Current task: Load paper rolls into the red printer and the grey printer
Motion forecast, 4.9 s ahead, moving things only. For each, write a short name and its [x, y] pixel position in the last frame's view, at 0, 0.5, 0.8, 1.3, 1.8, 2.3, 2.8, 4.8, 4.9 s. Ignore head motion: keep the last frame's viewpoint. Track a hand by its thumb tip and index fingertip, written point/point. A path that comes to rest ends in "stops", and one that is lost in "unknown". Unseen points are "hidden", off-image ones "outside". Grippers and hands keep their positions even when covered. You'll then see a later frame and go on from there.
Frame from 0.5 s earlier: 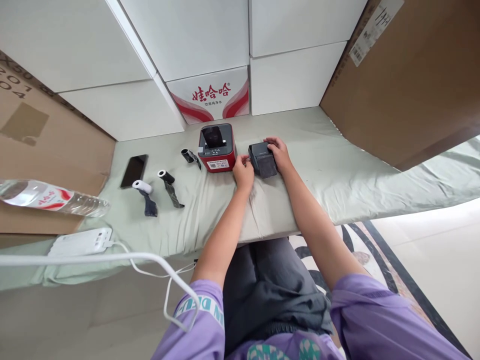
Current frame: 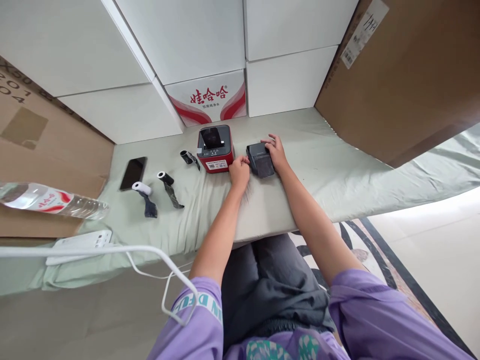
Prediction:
left hand: [243, 165]/[249, 163] [245, 162]/[249, 164] [244, 163]/[249, 163] [243, 163]/[247, 159] [243, 162]/[248, 157] [245, 164]/[247, 155] [245, 157]/[246, 155] [239, 150]/[253, 152] [239, 149]/[249, 151]
right hand: [264, 144]/[266, 135] [265, 143]/[268, 135] [265, 143]/[268, 136] [265, 141]/[267, 137] [264, 141]/[267, 137] [265, 141]/[267, 138] [273, 134]/[265, 141] [259, 142]/[255, 146] [260, 142]/[256, 145]

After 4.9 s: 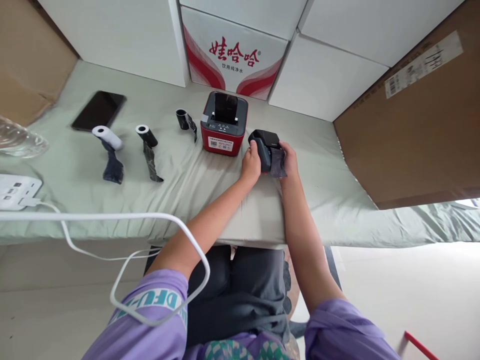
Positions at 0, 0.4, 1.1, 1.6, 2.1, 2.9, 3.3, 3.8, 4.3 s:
grey portable printer: [265, 151] [268, 153] [269, 152] [271, 144] [271, 141] stops
thin white paper roll with dark tail: hidden hidden hidden [268, 143] [268, 143] [268, 142] [269, 142] [275, 122] [162, 100]
left hand: [253, 137]/[259, 143] [268, 147]/[258, 137] [263, 144]/[258, 135] [264, 142]/[260, 133] [258, 140]/[258, 134] [255, 139]/[258, 133] [264, 144]/[259, 134] stops
right hand: [278, 138]/[271, 140] [279, 141]/[277, 139] [295, 137]/[286, 137] [290, 135]/[285, 125] [273, 146]/[271, 143] [270, 146]/[270, 139] [268, 143]/[271, 138] [279, 129]/[278, 123] [158, 109]/[156, 103]

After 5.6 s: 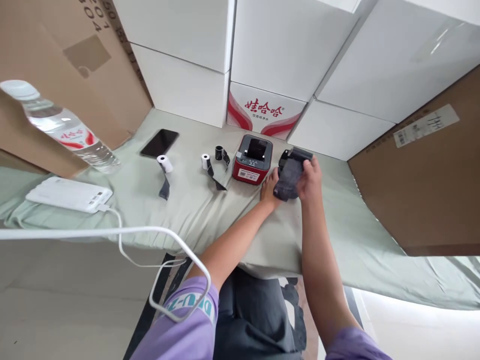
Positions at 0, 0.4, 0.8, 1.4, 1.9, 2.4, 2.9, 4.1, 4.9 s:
grey portable printer: [289, 180] [290, 180] [290, 178] [290, 177] [290, 179] [291, 185] [292, 185] [292, 187] [290, 192]
black paper roll with white end: [300, 157] [304, 168] [317, 172] [315, 168] [322, 169] [309, 176] [299, 182] [291, 184] hidden
left hand: [288, 183]/[280, 165] [290, 186]/[281, 170] [289, 186]/[281, 170] [289, 187]/[281, 170] [293, 200]/[292, 181] [294, 208]/[293, 190] [290, 199]/[291, 190] [274, 188]/[283, 179] [283, 185]/[280, 178]
right hand: [304, 161]/[305, 158] [314, 170]/[313, 174] [309, 177]/[312, 169] [319, 175]/[323, 162] [337, 170]/[320, 167] unknown

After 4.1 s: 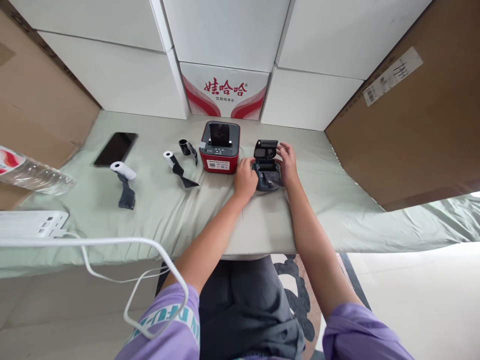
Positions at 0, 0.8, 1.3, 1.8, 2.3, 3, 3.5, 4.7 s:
black and white paper roll with long tail: hidden hidden hidden hidden hidden [220, 134] [223, 135] [141, 165]
left hand: [250, 172]/[257, 161] [259, 167]/[255, 161] [258, 168]/[256, 161] [243, 158]/[245, 156] [198, 142]/[193, 144] [207, 136]/[206, 135] [217, 144]/[216, 144] [160, 167]/[147, 166]
right hand: [280, 148]/[278, 144] [273, 168]/[268, 151] [273, 169]/[270, 152] [274, 159]/[274, 153] [273, 159]/[274, 152] [275, 158]/[276, 152] stops

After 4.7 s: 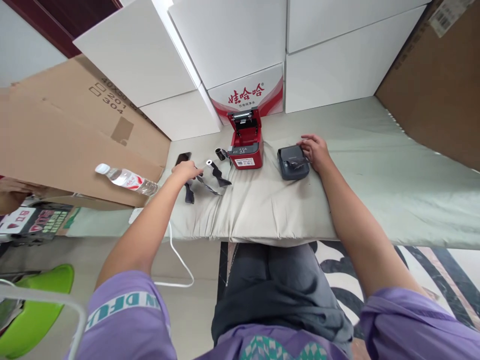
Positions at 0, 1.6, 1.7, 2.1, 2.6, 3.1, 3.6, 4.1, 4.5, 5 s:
small black paper roll: [221, 154] hidden [246, 139] [246, 141] hidden hidden hidden hidden hidden hidden

